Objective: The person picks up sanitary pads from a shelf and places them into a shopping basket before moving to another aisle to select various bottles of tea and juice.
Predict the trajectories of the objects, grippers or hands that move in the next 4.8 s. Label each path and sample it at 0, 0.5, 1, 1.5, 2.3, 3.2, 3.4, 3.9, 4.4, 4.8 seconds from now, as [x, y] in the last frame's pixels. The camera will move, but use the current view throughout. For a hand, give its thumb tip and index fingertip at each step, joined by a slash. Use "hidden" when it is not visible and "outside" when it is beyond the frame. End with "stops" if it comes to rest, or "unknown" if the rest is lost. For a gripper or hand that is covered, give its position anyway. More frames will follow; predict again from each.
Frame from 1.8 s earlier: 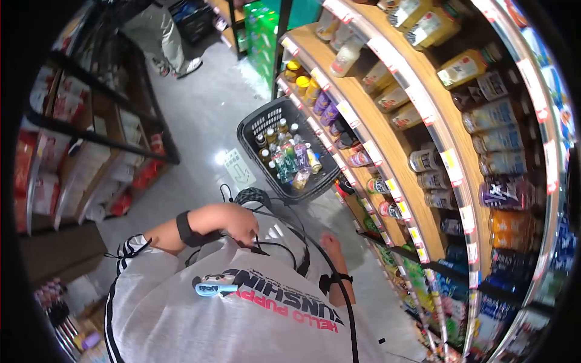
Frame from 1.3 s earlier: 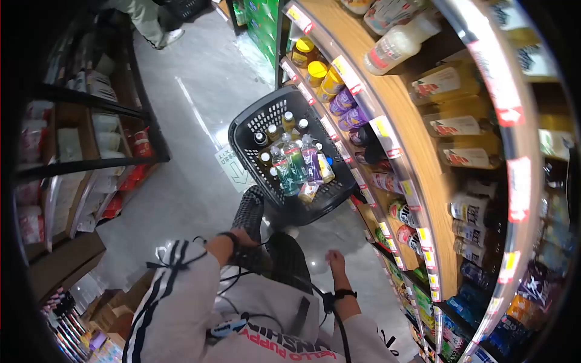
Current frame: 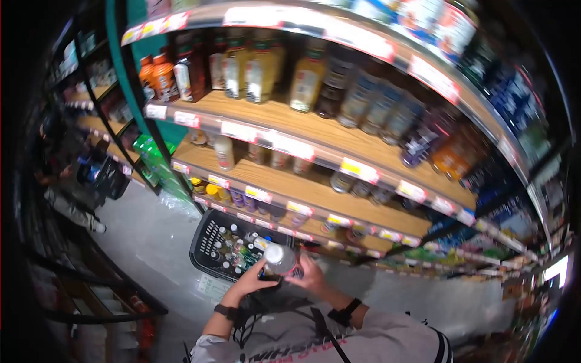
purple sports drink bottle: [281, 260] [452, 196] [451, 150] [440, 152] hidden [441, 152] stops
green sports drink bottle: [249, 255] [249, 255] [249, 255] [249, 255] [249, 255] [262, 256] [275, 252] [360, 260] [440, 235] [503, 197]
left hand: [275, 285]/[272, 261] [322, 284]/[322, 269] [276, 295]/[275, 284] [265, 293]/[266, 283] [251, 317]/[234, 301] [232, 265]/[233, 245] [249, 263]/[260, 236] [342, 261]/[361, 238] [266, 279]/[257, 262] [338, 246]/[331, 217]
right hand: [288, 280]/[295, 258] [443, 198]/[455, 186] [440, 163]/[450, 158] [429, 163]/[445, 159] [252, 261]/[255, 254] [245, 261]/[259, 245] [249, 261]/[265, 240] [350, 263]/[371, 238] [436, 241]/[446, 229] [488, 199]/[503, 184]

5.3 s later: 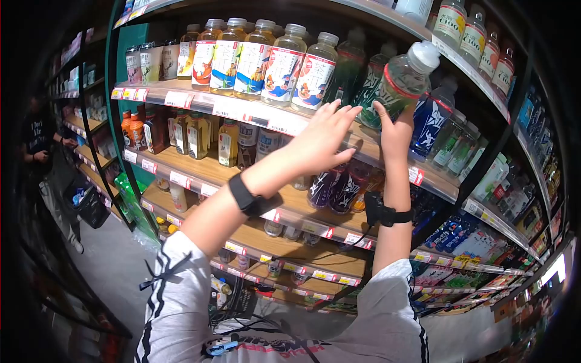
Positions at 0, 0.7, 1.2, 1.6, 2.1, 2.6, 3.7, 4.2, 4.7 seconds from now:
green sports drink bottle: [396, 89] [384, 89] [385, 98] stops
green sports drink bottle: [201, 302] [201, 302] [201, 302] [201, 302] [198, 301] [195, 292] [353, 177] [357, 78] [338, 78]
left hand: [349, 150]/[357, 107] [367, 157]/[363, 118] [265, 244]/[269, 235] [202, 325]/[198, 324] [201, 332]/[197, 326] [203, 329]/[198, 323] [204, 259]/[210, 238] [156, 273]/[156, 262] [170, 257]/[172, 239]
right hand: [378, 102]/[401, 92] [373, 105]/[400, 100] [307, 175]/[309, 168] [229, 299]/[229, 298] [199, 305]/[202, 299] [195, 299]/[200, 289] [319, 189]/[347, 168] [346, 81]/[389, 82] [336, 76]/[371, 72]

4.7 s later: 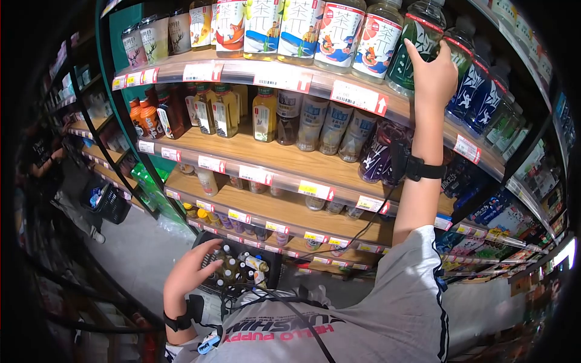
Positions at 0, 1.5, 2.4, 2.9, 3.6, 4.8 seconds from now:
green sports drink bottle: [416, 47] [408, 60] stops
left hand: [221, 264]/[219, 242] [193, 136]/[200, 130] [239, 170]/[241, 164] [242, 181]/[243, 173] [198, 297]/[198, 294] [275, 235]/[255, 216]
right hand: [408, 43]/[444, 45] [190, 276]/[184, 253] [214, 252]/[221, 247] [217, 256]/[219, 249] [310, 238]/[309, 238] [173, 117]/[168, 118]

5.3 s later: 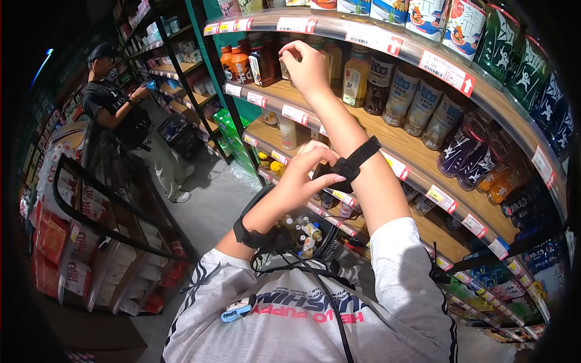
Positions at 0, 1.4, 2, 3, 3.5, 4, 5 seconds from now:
tea bottle with yellow fruit label: [312, 231] [312, 231] [312, 231] [312, 231] [312, 231] [301, 223] [243, 172]
left hand: [338, 179]/[333, 166] [331, 181]/[330, 177] [338, 199]/[342, 190] [284, 281]/[281, 280] [284, 282]/[281, 274] [281, 273]/[279, 267] [245, 177]/[242, 160]
right hand: [283, 54]/[282, 53] [269, 95]/[268, 93] [280, 115]/[279, 113] [332, 284]/[335, 283] [312, 236]/[315, 237] [297, 228]/[305, 227] [256, 177]/[262, 162]

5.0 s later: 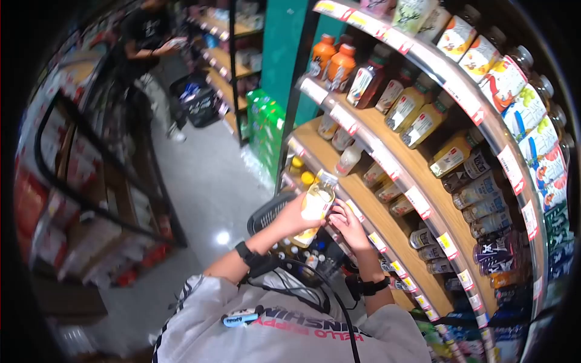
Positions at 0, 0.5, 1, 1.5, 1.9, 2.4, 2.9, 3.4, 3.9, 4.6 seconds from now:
tea bottle with yellow fruit label: [314, 209] [362, 163] [321, 184] [316, 153] [334, 172] [465, 110] [466, 27] [456, 29] [468, 38] [482, 50]
left hand: [324, 223]/[318, 195] [342, 181]/[354, 146] [300, 203]/[312, 178] [293, 178]/[296, 144] [301, 178]/[312, 142] [391, 92]/[402, 29] [441, 66]/[434, 24] [439, 67]/[433, 32] [450, 71]/[441, 24] [455, 69]/[457, 42]
right hand: [330, 221]/[336, 201] [367, 164]/[384, 150] [330, 184]/[336, 175] [299, 169]/[315, 153] [321, 178]/[331, 170] [420, 82]/[447, 74] [447, 29]/[476, 28] [439, 32]/[473, 38] [450, 46]/[486, 46] [455, 67]/[484, 68]

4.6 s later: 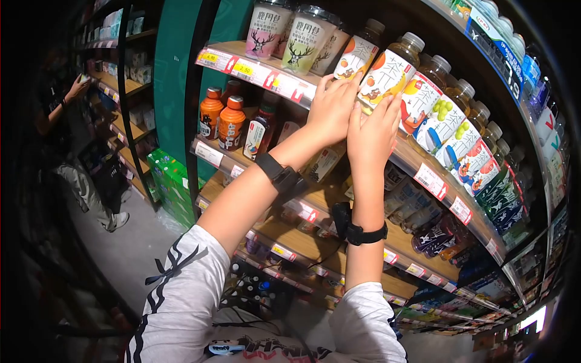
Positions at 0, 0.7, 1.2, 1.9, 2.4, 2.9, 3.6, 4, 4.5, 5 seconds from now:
tea bottle with peach label: hidden [267, 307] [267, 307] [267, 307] [264, 304] [267, 302] [319, 226] [380, 47] [356, 43] [354, 66]
left hand: [358, 106]/[360, 75] [304, 206]/[300, 175] [227, 345]/[213, 335] [252, 335]/[245, 330] outside/[254, 358] [253, 339]/[247, 337] [326, 262]/[310, 211] [348, 92]/[341, 49] [342, 96]/[329, 54] [339, 92]/[341, 70]
right hand: [358, 106]/[392, 97] [342, 145]/[364, 122] [339, 340]/[338, 337] [307, 340]/[305, 332] [263, 311]/[269, 305] [266, 311]/[270, 304] [314, 262]/[326, 227] [351, 69]/[388, 56] [341, 63]/[370, 60] [340, 88]/[350, 78]

